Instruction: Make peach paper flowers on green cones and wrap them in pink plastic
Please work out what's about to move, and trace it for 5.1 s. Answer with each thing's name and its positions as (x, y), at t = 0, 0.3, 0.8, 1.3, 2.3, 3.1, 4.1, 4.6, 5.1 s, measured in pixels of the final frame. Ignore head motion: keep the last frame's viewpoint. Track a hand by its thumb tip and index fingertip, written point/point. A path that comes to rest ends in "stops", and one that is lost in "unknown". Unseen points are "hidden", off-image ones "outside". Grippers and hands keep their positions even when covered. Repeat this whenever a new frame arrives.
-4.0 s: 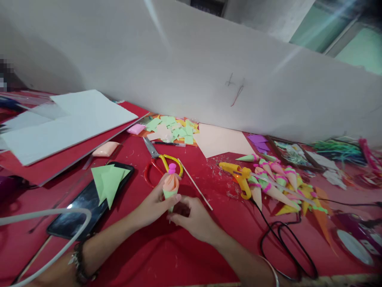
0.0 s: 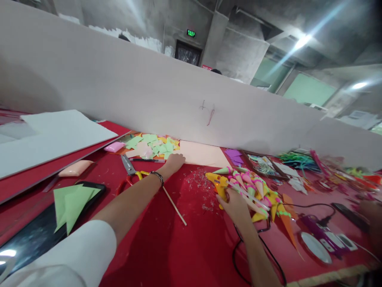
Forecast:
peach paper sheet: hidden (192, 148) (165, 147) (160, 210) (156, 226) (156, 224) (157, 224) (157, 224) (172, 202)
green paper triangles: (73, 203) (73, 203) (73, 203) (73, 203) (97, 184) (121, 170) stops
black smartphone: (45, 227) (45, 227) (45, 227) (45, 227) (45, 227) (45, 227) (54, 219) hidden hidden
right hand: (219, 194)/(223, 197) (221, 193)/(225, 192) (198, 230)/(196, 205) (193, 205)/(199, 218) (181, 237)/(184, 251) (183, 231)/(184, 243) (184, 230)/(185, 243) (184, 231)/(185, 244) (190, 220)/(191, 232)

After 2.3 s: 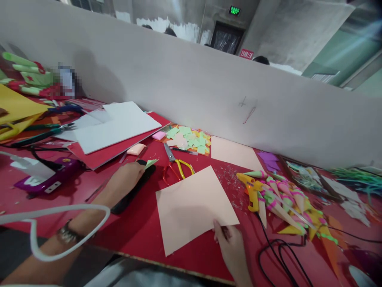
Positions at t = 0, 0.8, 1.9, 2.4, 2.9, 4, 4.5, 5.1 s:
peach paper sheet: (195, 207) (194, 205) (193, 204) (194, 204) (207, 190) (202, 202) stops
green paper triangles: (150, 163) (163, 155) stops
black smartphone: (134, 189) (134, 189) (131, 183) hidden hidden (132, 177) stops
left hand: (145, 166)/(146, 170) (116, 196)/(121, 169) (119, 196)/(124, 170) unknown
right hand: (213, 222)/(214, 234) (215, 218)/(214, 228) (215, 218)/(215, 228) (215, 218)/(215, 228) (223, 211)/(222, 221) (217, 226)/(214, 238) stops

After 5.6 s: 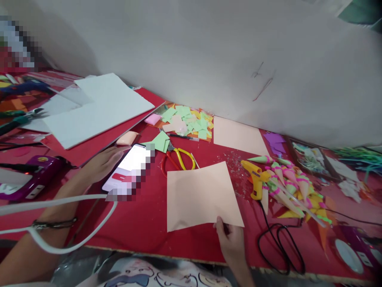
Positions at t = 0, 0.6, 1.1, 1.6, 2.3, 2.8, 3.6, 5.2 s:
left hand: (123, 153)/(131, 148) (120, 154)/(128, 154) (117, 152)/(128, 153) (119, 152)/(129, 148) (117, 154)/(127, 155) (115, 152)/(125, 154) (114, 152)/(124, 154) unknown
right hand: (218, 218)/(214, 228) (218, 216)/(214, 226) (218, 212)/(213, 223) stops

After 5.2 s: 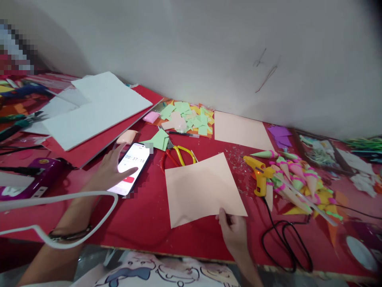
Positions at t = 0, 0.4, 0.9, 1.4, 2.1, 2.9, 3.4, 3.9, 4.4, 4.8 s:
peach paper sheet: (204, 190) (204, 190) (215, 187) (189, 188) (186, 196) (195, 202) (200, 195) (199, 192) (196, 197) (196, 211)
right hand: (221, 209)/(216, 219) (221, 208)/(217, 219) (236, 206)/(238, 205) (219, 212)/(215, 200) (198, 235)/(201, 199) (203, 195)/(203, 187) (208, 190)/(205, 185) (201, 194)/(202, 189) (197, 201)/(201, 186) (209, 197)/(205, 185)

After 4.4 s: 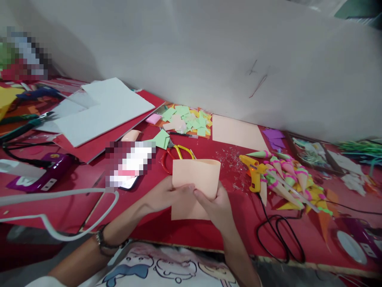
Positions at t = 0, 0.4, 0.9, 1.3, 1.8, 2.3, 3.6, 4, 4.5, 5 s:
peach paper sheet: (195, 187) (194, 199) (195, 199) (195, 200) (196, 199) (195, 199) (200, 191) (197, 192) (197, 195) (185, 217)
left hand: (193, 185)/(198, 180) (193, 189)/(196, 191) (193, 188)/(199, 189) (194, 186)/(200, 186) (193, 186)/(200, 185) (192, 187)/(198, 185) (197, 209)/(194, 226) (192, 200)/(197, 202) (192, 189)/(198, 191) (188, 200)/(169, 209)
right hand: (196, 190)/(199, 179) (206, 186)/(203, 177) (212, 182)/(204, 180) (212, 182)/(204, 181) (210, 184)/(203, 179) (209, 184)/(202, 182) (215, 179)/(209, 178) (210, 182)/(205, 179) (209, 183)/(204, 181) (199, 192)/(195, 194)

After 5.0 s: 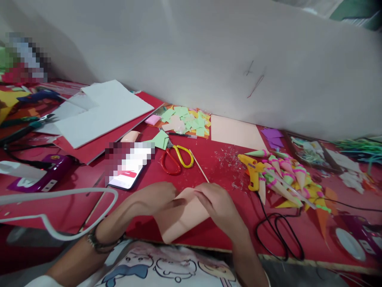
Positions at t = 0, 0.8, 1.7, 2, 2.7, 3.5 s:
peach paper sheet: (184, 215) (189, 195) (194, 188) (194, 183) stops
left hand: (187, 199)/(168, 208) (188, 178)/(184, 178) (176, 172)/(177, 170) (201, 192)/(209, 185) (178, 208)/(191, 201) (167, 220)/(180, 200)
right hand: (198, 191)/(194, 193) (206, 181)/(208, 185) (213, 180)/(215, 181) (213, 178)/(215, 179) (214, 179)/(215, 180) (183, 218)/(180, 199)

